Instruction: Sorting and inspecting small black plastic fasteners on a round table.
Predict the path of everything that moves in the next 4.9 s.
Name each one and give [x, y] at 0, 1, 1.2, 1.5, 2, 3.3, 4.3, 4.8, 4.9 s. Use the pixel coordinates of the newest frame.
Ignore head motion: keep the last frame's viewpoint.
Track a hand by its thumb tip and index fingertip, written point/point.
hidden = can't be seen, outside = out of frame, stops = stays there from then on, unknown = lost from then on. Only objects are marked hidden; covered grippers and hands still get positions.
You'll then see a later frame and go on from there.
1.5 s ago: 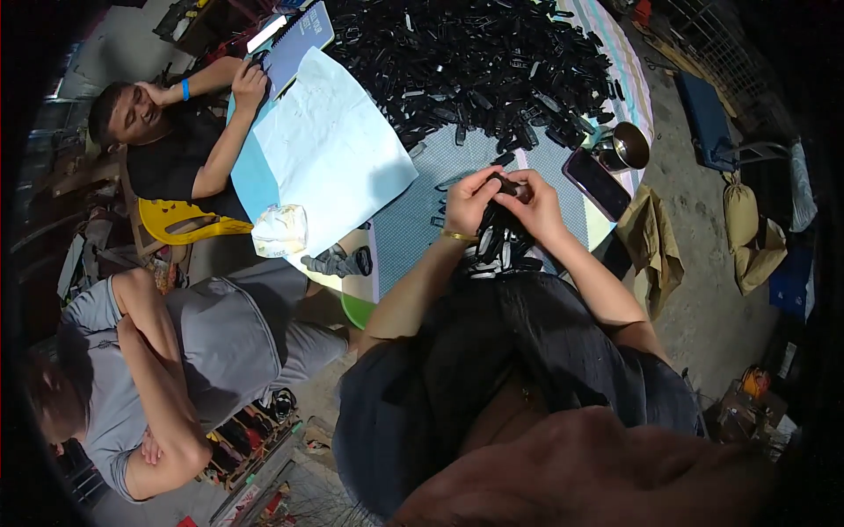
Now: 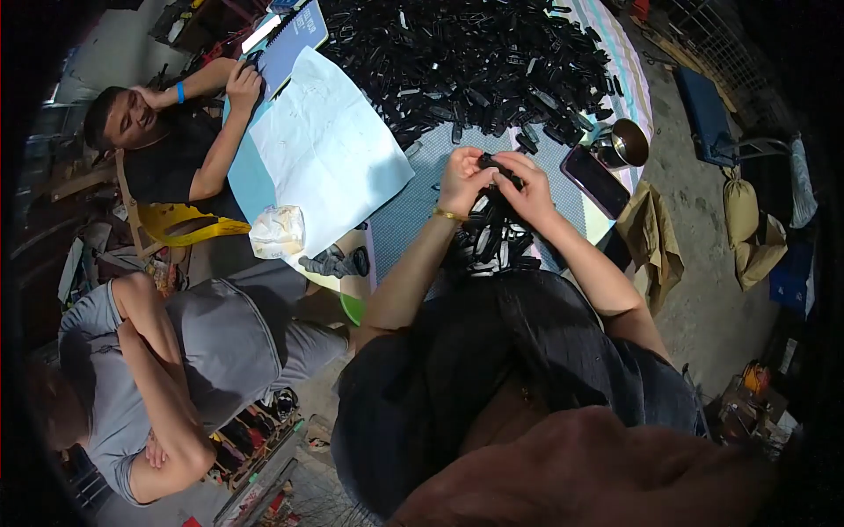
small black plastic fastener: [497, 167] [492, 184] [492, 187] hidden hidden hidden hidden hidden hidden
small black plastic fastener: hidden hidden hidden hidden [512, 136] [503, 187] hidden hidden hidden
small black plastic fastener: hidden hidden hidden hidden hidden hidden [462, 150] [474, 170] [475, 169]
left hand: [491, 170]/[482, 150] [478, 180]/[490, 169] [478, 178]/[490, 171] [474, 171]/[468, 168] [521, 161]/[515, 150] [490, 184]/[501, 176] [472, 149]/[476, 154] [477, 173]/[476, 154] [477, 171]/[475, 154]
right hand: [501, 173]/[496, 161] [490, 201]/[490, 192] [488, 203]/[489, 190] [535, 136]/[528, 126] [525, 85]/[523, 79] [498, 201]/[497, 198] [483, 157]/[483, 148] [522, 77]/[520, 73] [523, 79]/[522, 74]

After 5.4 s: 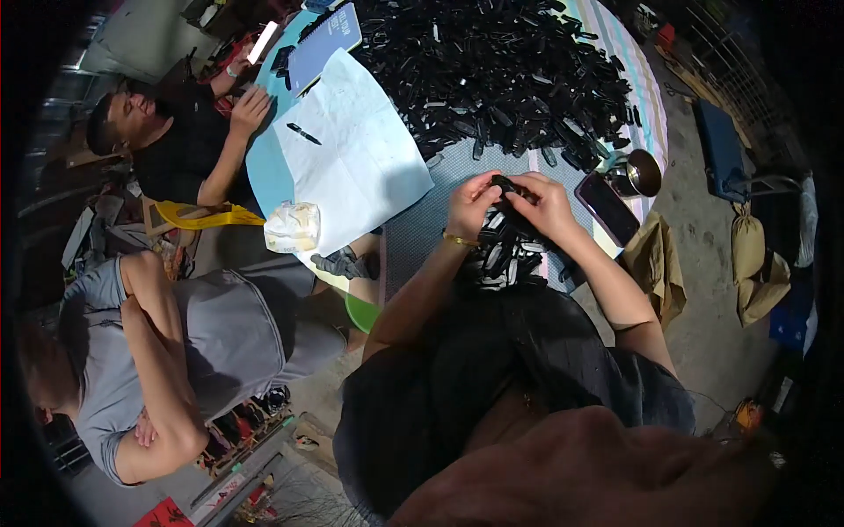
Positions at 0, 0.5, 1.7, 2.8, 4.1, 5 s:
small black plastic fastener: hidden hidden [481, 175] [506, 192] hidden hidden
left hand: [495, 189]/[496, 173] [499, 199]/[506, 187] [481, 177]/[489, 170] [497, 196]/[498, 177] [497, 197]/[493, 193] [504, 199]/[500, 182]
right hand: [510, 196]/[510, 180] [505, 216]/[505, 202] [508, 151]/[506, 142] [514, 192]/[509, 192] [512, 106]/[514, 99] [511, 191]/[506, 174]

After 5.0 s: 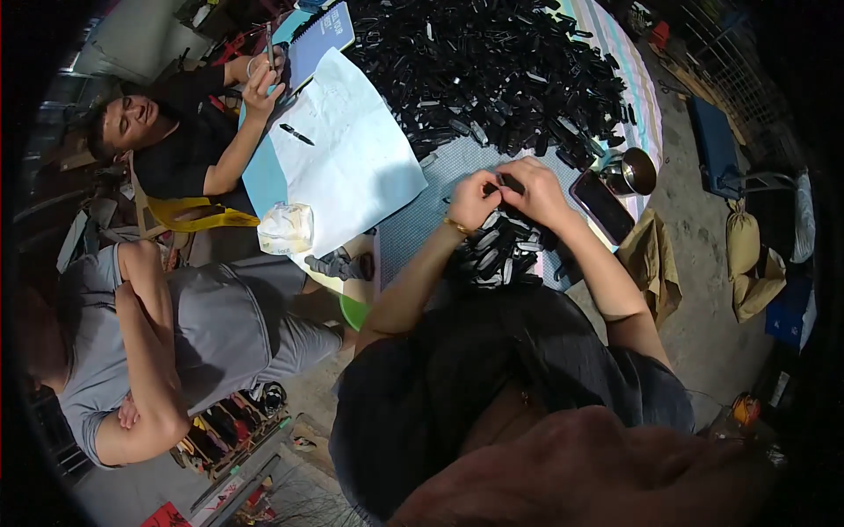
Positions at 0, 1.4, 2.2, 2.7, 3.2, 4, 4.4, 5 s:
small black plastic fastener: [506, 183] [501, 206] hidden hidden hidden hidden hidden hidden
small black plastic fastener: hidden hidden [485, 143] [502, 177] [503, 185] [499, 195] hidden hidden
left hand: [499, 197]/[495, 181] [484, 204]/[489, 195] [489, 151]/[487, 135] [501, 187]/[502, 168] [492, 189]/[497, 174] [489, 188]/[499, 184] [491, 199]/[489, 189] [474, 147]/[470, 142]
right hand: [505, 189]/[501, 172] [507, 196]/[503, 188] [523, 141]/[524, 124] [511, 192]/[509, 171] [512, 199]/[511, 181] [492, 209]/[493, 196] [532, 124]/[518, 114] [508, 124]/[508, 109]

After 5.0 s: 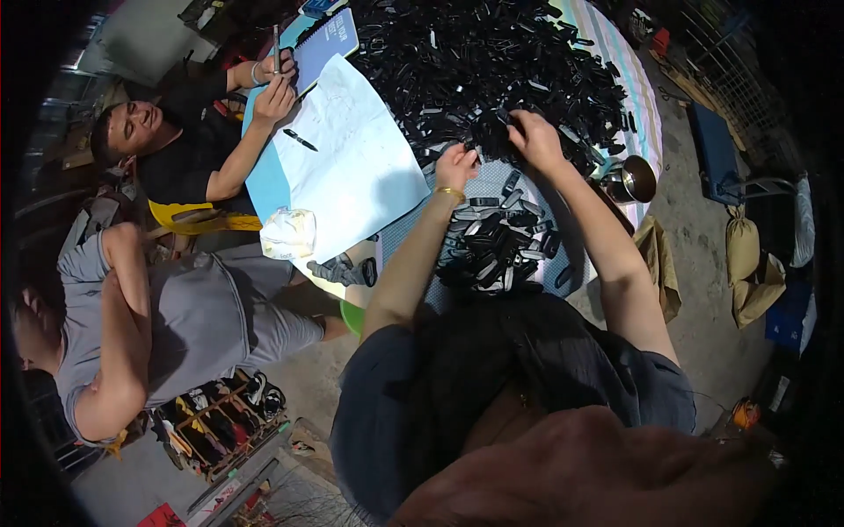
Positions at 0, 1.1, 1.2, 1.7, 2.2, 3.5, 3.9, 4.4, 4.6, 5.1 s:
small black plastic fastener: [471, 149] [491, 190] [491, 192] [499, 198] [494, 210] hidden hidden hidden hidden hidden
small black plastic fastener: hidden hidden hidden hidden hidden [491, 179] [502, 193] [498, 203] [502, 209] [497, 215]
left hand: [474, 155]/[470, 150] [481, 190]/[486, 181] [481, 191]/[487, 183] [489, 195]/[495, 183] [489, 205]/[492, 200] [480, 171]/[485, 165] [495, 203]/[499, 186] [494, 206]/[494, 191] [492, 208]/[498, 195] [487, 216]/[489, 209]
right hand: [508, 132]/[508, 117] [501, 201]/[500, 185] [501, 203]/[500, 188] [497, 209]/[499, 194] [505, 218]/[503, 212] [499, 183]/[496, 163] [505, 204]/[505, 185] [503, 214]/[504, 198] [502, 223]/[503, 207] [504, 204]/[507, 193]

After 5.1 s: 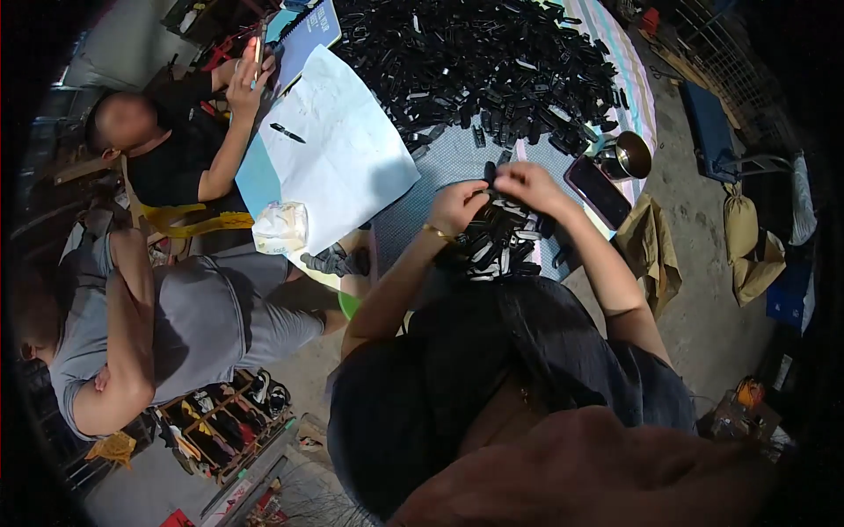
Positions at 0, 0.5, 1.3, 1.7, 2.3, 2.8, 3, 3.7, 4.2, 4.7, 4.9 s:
small black plastic fastener: hidden hidden hidden hidden [511, 166] [508, 172] [508, 173] [484, 193] hidden hidden hidden
left hand: [482, 198]/[483, 191] [420, 138]/[419, 137] [506, 139]/[497, 126] [500, 141]/[497, 137] [504, 176]/[505, 156] [498, 178]/[502, 159] [497, 180]/[500, 162] [475, 187]/[483, 180] [467, 161]/[458, 151] [456, 154]/[460, 148] [460, 159]/[465, 150]
right hand: [499, 185]/[501, 174] [502, 183]/[504, 168] [546, 178]/[537, 166] [546, 160]/[537, 154] [518, 181]/[521, 166] [516, 187]/[519, 170] [515, 187]/[518, 171] [487, 211]/[489, 203] [459, 114]/[450, 103] [467, 115]/[466, 106] [479, 148]/[469, 143]

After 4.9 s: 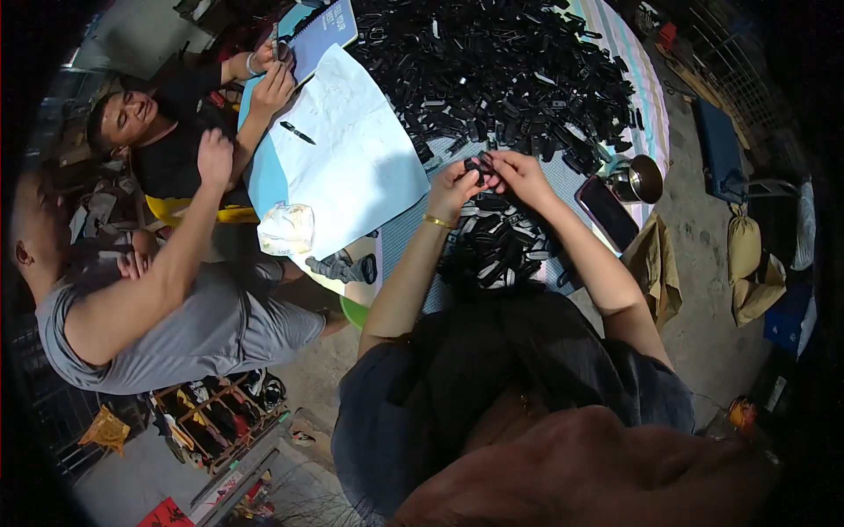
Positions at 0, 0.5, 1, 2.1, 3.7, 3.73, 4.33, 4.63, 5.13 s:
small black plastic fastener: [477, 169] [492, 179] [493, 182] [499, 196] hidden hidden hidden hidden hidden
small black plastic fastener: hidden hidden hidden hidden [505, 182] [511, 184] [514, 196] [511, 195] [513, 207]
left hand: [474, 172]/[479, 163] [486, 183]/[487, 166] [488, 185]/[490, 167] [486, 191]/[494, 182] [504, 193]/[508, 176] [505, 194]/[509, 177] [505, 205]/[508, 183] [507, 204]/[511, 186] [496, 199]/[509, 195]
right hand: [494, 162]/[484, 155] [505, 179]/[495, 174] [505, 184]/[496, 178] [490, 209]/[491, 201] [534, 178]/[526, 166] [531, 182]/[522, 172] [526, 198]/[520, 196] [521, 197]/[517, 195] [505, 218]/[503, 213]

